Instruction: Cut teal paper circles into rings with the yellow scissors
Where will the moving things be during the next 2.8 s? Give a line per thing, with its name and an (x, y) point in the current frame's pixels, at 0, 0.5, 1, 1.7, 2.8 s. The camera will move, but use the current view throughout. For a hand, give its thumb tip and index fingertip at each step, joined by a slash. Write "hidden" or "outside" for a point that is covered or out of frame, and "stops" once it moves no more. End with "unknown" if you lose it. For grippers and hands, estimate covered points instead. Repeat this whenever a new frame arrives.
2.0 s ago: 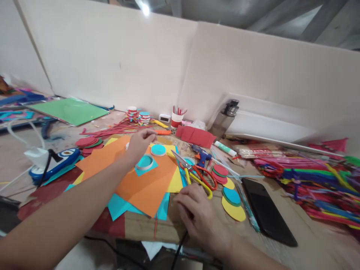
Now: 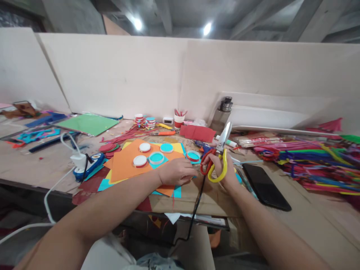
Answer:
scissors with yellow and red handles: (218, 156) (217, 158) (215, 161) (208, 164) (213, 167)
teal paper piece with white ring: (157, 159) (157, 159) (159, 163) (189, 171) (187, 156)
left hand: (192, 178)/(196, 179) (168, 147)/(172, 148) (158, 155)/(159, 155) (190, 160)/(194, 162) (188, 152)/(184, 153)
right hand: (209, 155)/(209, 156) (207, 154)/(209, 148) (205, 158)/(206, 149) (193, 165)/(198, 154) (205, 157)/(204, 149)

